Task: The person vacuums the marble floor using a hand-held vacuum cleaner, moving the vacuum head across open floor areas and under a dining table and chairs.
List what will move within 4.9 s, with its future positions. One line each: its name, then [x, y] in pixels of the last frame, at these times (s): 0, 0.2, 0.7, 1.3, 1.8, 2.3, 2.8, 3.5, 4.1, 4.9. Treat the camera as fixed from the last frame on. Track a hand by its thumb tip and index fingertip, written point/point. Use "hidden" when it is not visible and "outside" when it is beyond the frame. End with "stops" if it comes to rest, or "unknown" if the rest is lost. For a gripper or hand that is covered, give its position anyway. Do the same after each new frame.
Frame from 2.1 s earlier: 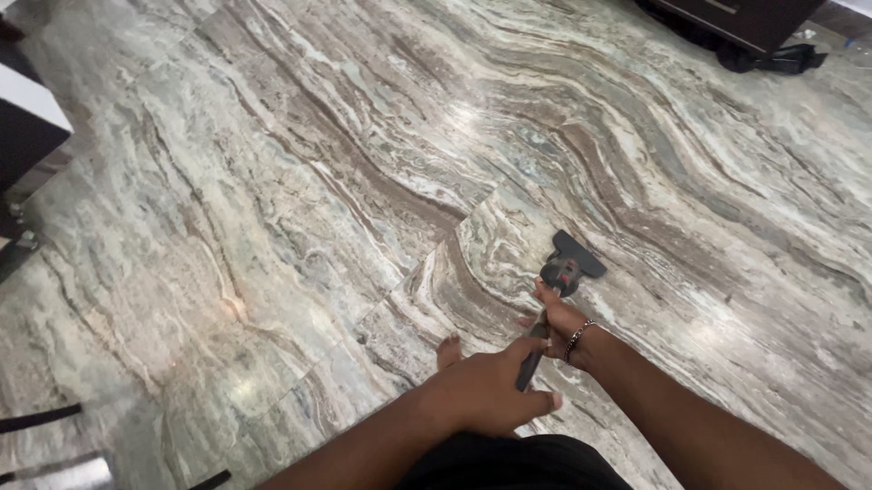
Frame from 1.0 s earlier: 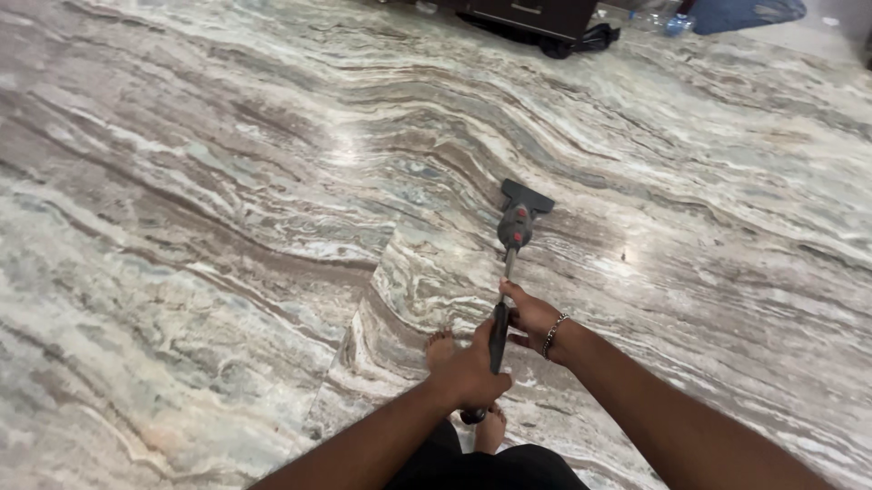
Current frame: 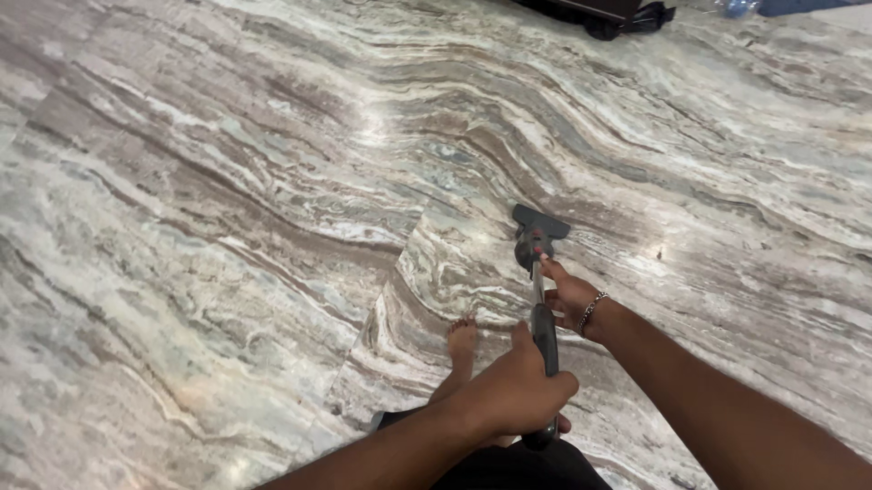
gray stick vacuum cleaner: [538, 283] [534, 303] [514, 373] [517, 334] [518, 249] [511, 204] [524, 214] [523, 238] [530, 237] [578, 159]
left hand: [568, 380]/[511, 329] [563, 392]/[517, 346] outside/[519, 450] [520, 458]/[480, 410] [512, 353]/[479, 310] [502, 294]/[476, 252] [537, 300]/[512, 252] [511, 333]/[532, 316] [537, 256]/[531, 241] [589, 183]/[589, 187]
right hand: [546, 256]/[538, 273] [540, 270]/[534, 285] [514, 328]/[509, 336] [513, 329]/[509, 336] [516, 258]/[524, 261] [530, 230]/[543, 241] [546, 209]/[545, 225] [541, 311]/[560, 301] [531, 301]/[512, 309] [591, 200]/[582, 218]

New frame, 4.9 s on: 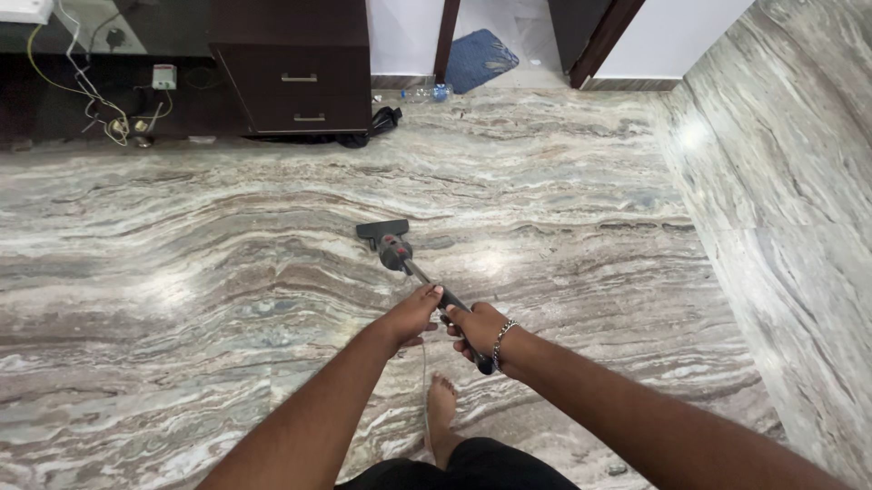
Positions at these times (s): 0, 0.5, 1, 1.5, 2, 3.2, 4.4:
gray stick vacuum cleaner: [418, 275] [418, 283] [469, 275] [470, 235] [455, 203] [443, 207] [423, 191]
left hand: [439, 289]/[440, 289] [445, 287]/[444, 290] [495, 279]/[485, 292] [488, 247]/[472, 261] [464, 220]/[445, 230] [467, 225]/[451, 230] [444, 217]/[431, 217]
right hand: [450, 307]/[451, 325] [446, 331]/[451, 350] [507, 308]/[508, 330] [500, 271]/[506, 292] [470, 245]/[476, 258] [473, 229]/[480, 248] [449, 261]/[466, 263]

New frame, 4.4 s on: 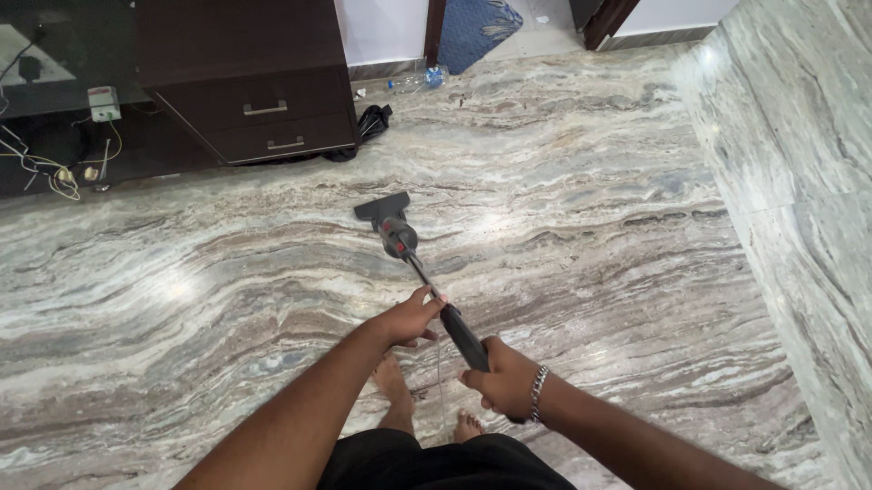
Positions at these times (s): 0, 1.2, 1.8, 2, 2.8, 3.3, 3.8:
gray stick vacuum cleaner: [420, 272] [421, 261] [435, 224] [438, 206] [450, 153] [474, 129] [433, 82]
left hand: [445, 297]/[429, 287] [426, 272]/[413, 262] [442, 241]/[422, 236] [448, 223]/[426, 221] [454, 179]/[433, 182] [454, 157]/[432, 162] [428, 129]/[409, 137]
right hand: [461, 375]/[479, 362] [493, 349]/[508, 328] [515, 316]/[525, 289] [512, 295]/[524, 270] [531, 215]/[540, 201] [585, 156]/[577, 137] [527, 96]/[522, 77]

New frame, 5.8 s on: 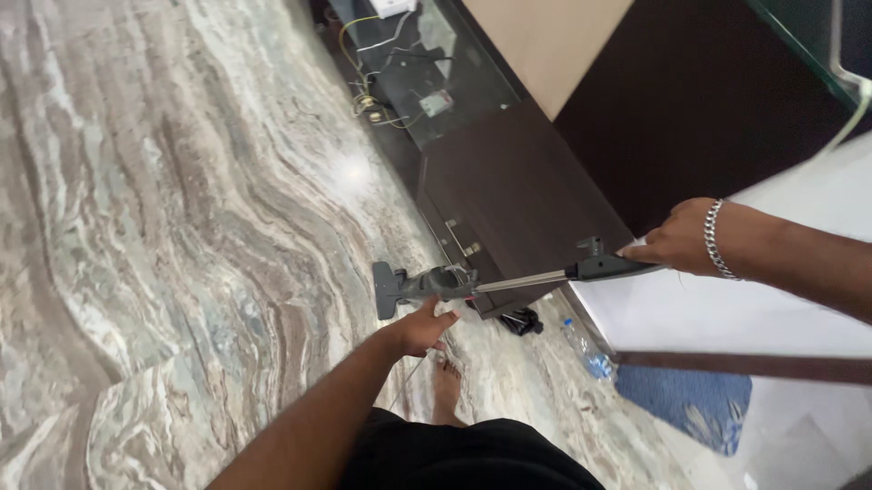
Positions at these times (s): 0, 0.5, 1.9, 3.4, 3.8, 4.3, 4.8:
gray stick vacuum cleaner: [504, 284] [422, 306] [394, 291] [301, 323] [310, 306] [301, 302] [290, 324]
left hand: [456, 313]/[434, 295] [423, 325]/[402, 316] [387, 340]/[366, 334] [328, 319]/[314, 327] [323, 305]/[315, 316] [325, 304]/[318, 314] [316, 327]/[311, 338]
right hand: [672, 254]/[621, 247] [558, 261]/[518, 248] [487, 240]/[486, 208] [383, 279]/[367, 269] [380, 264]/[367, 253] [385, 259]/[362, 243] [386, 285]/[354, 266]

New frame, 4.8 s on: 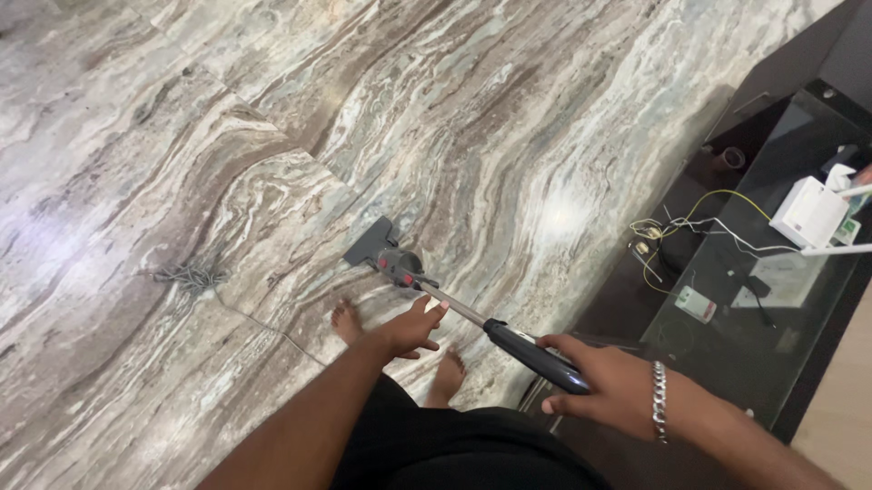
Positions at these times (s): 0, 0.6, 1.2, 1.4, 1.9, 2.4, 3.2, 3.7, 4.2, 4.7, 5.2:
gray stick vacuum cleaner: [452, 304] [429, 306] [387, 284] [388, 291] [391, 303] [370, 294] [334, 268] [344, 250] [334, 235] [357, 247] [352, 246]
left hand: [445, 303]/[430, 294] [431, 294]/[415, 289] [397, 276]/[383, 273] [388, 273]/[376, 271] [387, 275]/[384, 274] [383, 272]/[377, 270] [366, 272]/[356, 269] [370, 263]/[359, 262] [349, 240]/[356, 244] [345, 224]/[358, 231] [339, 222]/[349, 230]
right hand: [544, 408]/[541, 344] [488, 402]/[493, 350] [445, 381]/[456, 326] [450, 388]/[460, 333] [471, 419]/[480, 354] [413, 389]/[438, 336] [421, 373]/[418, 309] [426, 339]/[412, 283] [406, 304]/[406, 261] [402, 331]/[397, 262] [409, 332]/[407, 297]

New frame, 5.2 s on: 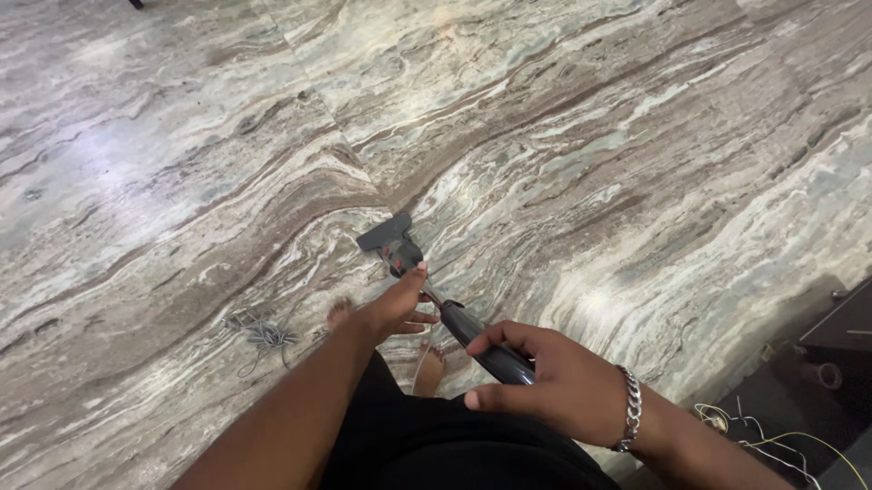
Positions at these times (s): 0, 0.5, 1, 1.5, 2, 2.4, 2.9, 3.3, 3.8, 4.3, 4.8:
gray stick vacuum cleaner: [432, 294] [416, 279] [400, 266] [381, 257] [398, 263] [420, 284] [406, 265] [399, 259] [366, 221] [368, 209] [407, 221]
left hand: [422, 265]/[425, 273] [412, 262]/[414, 268] [395, 256]/[397, 261] [372, 285]/[371, 253] [380, 282]/[383, 250] [403, 284]/[402, 261] [406, 289]/[411, 254] [401, 246]/[399, 247] [374, 218]/[381, 234] [366, 199]/[375, 219] [379, 200]/[391, 224]
right hand: [473, 402]/[474, 365] [456, 398]/[461, 377] [443, 385]/[443, 355] [419, 361]/[415, 338] [456, 370]/[456, 338] [482, 397]/[500, 346] [445, 391]/[478, 329] [439, 375]/[460, 308] [410, 335]/[424, 274] [403, 304]/[422, 246] [472, 316]/[486, 273]

